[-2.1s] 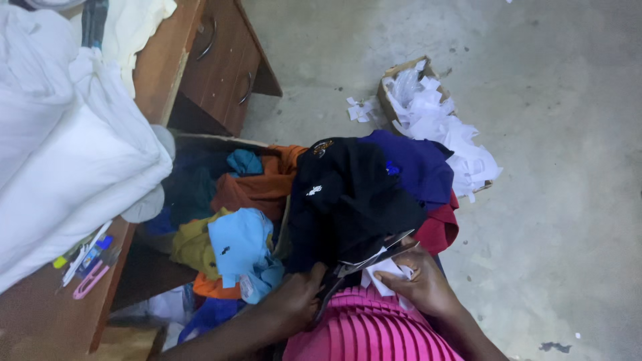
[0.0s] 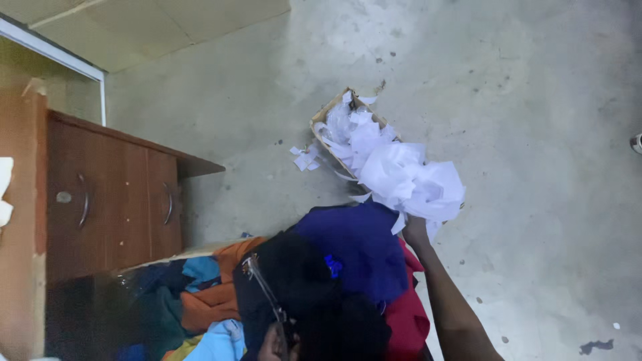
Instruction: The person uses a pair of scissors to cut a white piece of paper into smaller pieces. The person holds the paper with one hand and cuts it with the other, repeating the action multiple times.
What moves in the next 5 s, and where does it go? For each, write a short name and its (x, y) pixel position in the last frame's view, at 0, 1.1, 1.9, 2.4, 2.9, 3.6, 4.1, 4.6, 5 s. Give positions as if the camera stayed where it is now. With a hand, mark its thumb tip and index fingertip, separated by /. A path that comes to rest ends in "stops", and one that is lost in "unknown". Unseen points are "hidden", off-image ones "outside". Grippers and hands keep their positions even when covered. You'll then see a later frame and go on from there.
black-handled scissors: (275, 306) outside outside (218, 357) outside outside outside outside outside
black polo shirt: (311, 301) outside outside outside outside outside outside outside outside
left hand: (298, 348)/(286, 326) outside outside outside outside outside outside outside outside
right hand: (415, 200)/(419, 182) outside outside outside outside outside outside outside/(293, 357) outside

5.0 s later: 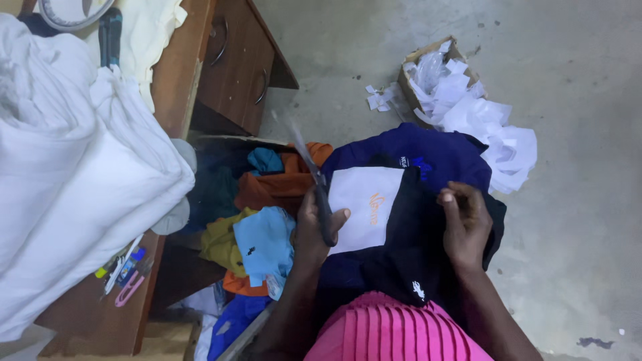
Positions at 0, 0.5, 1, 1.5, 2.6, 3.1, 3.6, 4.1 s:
black-handled scissors: (317, 180) (345, 194) (374, 283) (373, 271) (368, 254) (366, 270) stops
black polo shirt: (416, 236) (435, 244) (419, 230) (422, 236) (413, 222) (421, 233) (417, 233) (425, 234)
white backing paper with orange stitching: (363, 209) (380, 227) (446, 204) (425, 208) (422, 232) (411, 256) (408, 264) (403, 265)
left hand: (347, 214)/(329, 188) (367, 234)/(358, 207) (367, 321)/(366, 305) (367, 313)/(365, 280) (354, 290)/(351, 260) (368, 310)/(353, 279) (366, 311)/(354, 293) (361, 310)/(358, 290)
right hand: (441, 199)/(443, 187) (359, 261)/(368, 240) (444, 231)/(447, 209) (419, 237)/(417, 214) (421, 282)/(422, 235) (395, 270)/(396, 251) (388, 285)/(395, 282) (387, 284)/(389, 285)

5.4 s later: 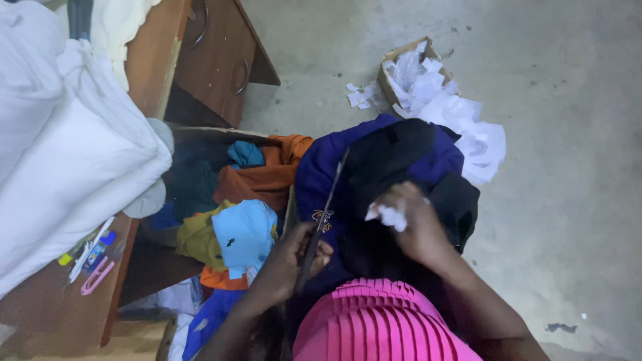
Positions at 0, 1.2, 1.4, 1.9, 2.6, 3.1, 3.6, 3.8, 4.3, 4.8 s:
black-handled scissors: (321, 223) (314, 252) (313, 252) (320, 244) (330, 239) (302, 193) (309, 174) (312, 173) (315, 157) (278, 190)
black polo shirt: (406, 191) (398, 201) (397, 200) (393, 195) (393, 192) (373, 202) (393, 203) (395, 207) (408, 201) (392, 213)
white backing paper with orange stitching: (388, 215) (380, 215) (379, 217) (374, 222) (377, 230) (424, 202) (479, 161) (482, 146) hidden hidden
small white paper strip: hidden hidden hidden hidden hidden (323, 209) (324, 177) (325, 186) (341, 161) (320, 176)
left hand: (327, 259)/(322, 227) (302, 289)/(303, 266) (303, 285)/(304, 262) (313, 279)/(308, 251) (322, 273)/(317, 249) (311, 223)/(301, 201) (327, 195)/(314, 176) (330, 198)/(316, 174) (340, 177)/(319, 155) (307, 216)/(289, 194)
right hand: (388, 214)/(384, 215) (367, 206)/(368, 196) (364, 214)/(370, 198) (358, 224)/(363, 210) (352, 234)/(360, 223) (418, 183)/(426, 175) (497, 155)/(487, 156) (498, 135)/(487, 137) (469, 127)/(465, 123) (323, 159)/(317, 161)

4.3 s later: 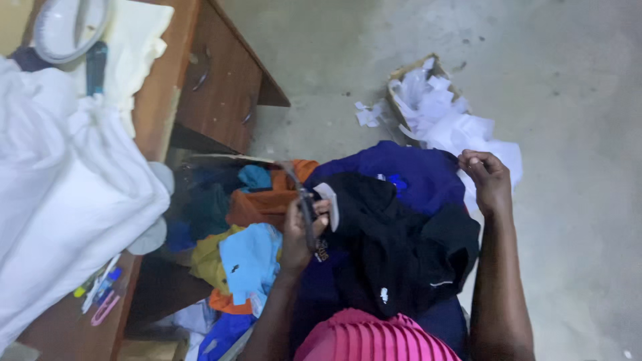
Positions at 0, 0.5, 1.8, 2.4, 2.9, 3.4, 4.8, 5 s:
black-handled scissors: (304, 201) (268, 234) (314, 245) (319, 305) (319, 295) (321, 281) (291, 296) (275, 279)
black polo shirt: (396, 246) (373, 263) (396, 255) (393, 249) (387, 253) (382, 250) (379, 245) (382, 253)
small white paper strip: (329, 204) (304, 223) (352, 252) (347, 221) (345, 226) (342, 240) (383, 252) (327, 274)
left hand: (327, 221)/(309, 197) (294, 259)/(279, 237) (341, 282)/(327, 251) (311, 342)/(314, 327) (316, 330)/(319, 309) (321, 322)/(316, 300) (271, 327)/(281, 297) (285, 307)/(283, 277)
right hand: (469, 162)/(465, 158) (306, 206)/(302, 208) (355, 265)/(349, 266) (348, 233)/(351, 231) (341, 243)/(348, 238) (339, 261)/(344, 254) (375, 247)/(373, 247) (325, 271)/(333, 275)

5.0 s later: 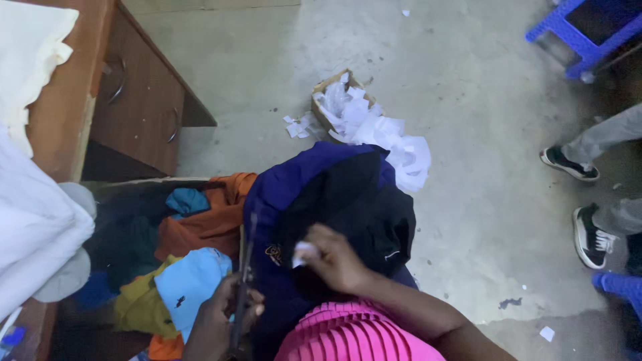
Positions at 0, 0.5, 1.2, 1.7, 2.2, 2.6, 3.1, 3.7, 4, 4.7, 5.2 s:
black-handled scissors: (244, 281) (237, 227) (278, 318) (275, 312) (277, 315) (286, 301) (287, 296) (276, 285) (261, 230) outside (160, 289)
black polo shirt: (351, 221) (349, 219) (342, 220) (335, 226) (337, 220) (334, 220) (336, 225) (336, 225) (345, 221) (168, 275) (186, 288)
small white paper strip: (303, 254) (317, 259) (312, 237) (301, 251) (313, 250) (309, 262) (301, 268) (282, 281) (319, 255) (385, 205) (372, 203)
left hand: (261, 305)/(251, 277) (267, 249)/(254, 236) (274, 357)/(268, 337) (265, 360)/(264, 324) outside/(265, 337) (280, 345)/(273, 324) (276, 346)/(272, 330) (282, 326)/(273, 321) (287, 249)/(247, 230) (17, 357)/outside (171, 323)/(140, 320)
right hand: (302, 250)/(308, 255) (314, 257)/(315, 264) (310, 231)/(310, 236) (303, 258)/(303, 261) (314, 253)/(317, 256) (310, 267)/(305, 261) (299, 281)/(307, 286) (293, 290)/(296, 294) (328, 255)/(329, 254) (393, 211)/(397, 207) (379, 205)/(382, 202)

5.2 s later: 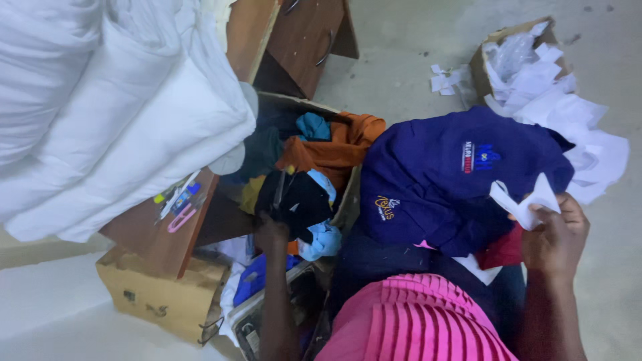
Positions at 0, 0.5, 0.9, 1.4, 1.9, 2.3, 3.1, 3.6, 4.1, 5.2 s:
black-handled scissors: (278, 196) (282, 183) (326, 185) (486, 168) (439, 162) (452, 203) (449, 190) (426, 159) (438, 158) (447, 246)
navy blue polo shirt: (451, 180) (451, 180) (451, 180) (477, 181) (489, 186) (468, 186) (472, 192) (481, 182) (474, 181) (472, 182)
small white paper strip: (525, 203) (629, 173) hidden hidden hidden hidden hidden hidden hidden hidden
white backing paper with blue stitching: hidden hidden hidden hidden (479, 209) (462, 261) (499, 199) (496, 209) (503, 204) (529, 193)
left hand: (278, 226)/(258, 213) (303, 213)/(290, 203) (344, 206)/(332, 190) (496, 205)/(476, 161) (458, 205)/(450, 181) (451, 256)/(453, 223) (467, 223)/(462, 190) (451, 202)/(442, 171) (461, 194)/(449, 171) (433, 285)/(437, 266)
right hand: (533, 210)/(541, 207) (623, 173)/(630, 175) (582, 151)/(576, 154) (545, 180)/(544, 192) (512, 234)/(494, 228) (484, 226)/(484, 222) (525, 188)/(516, 188) (518, 215)/(523, 214) (463, 227)/(473, 211) (533, 189)/(526, 190)

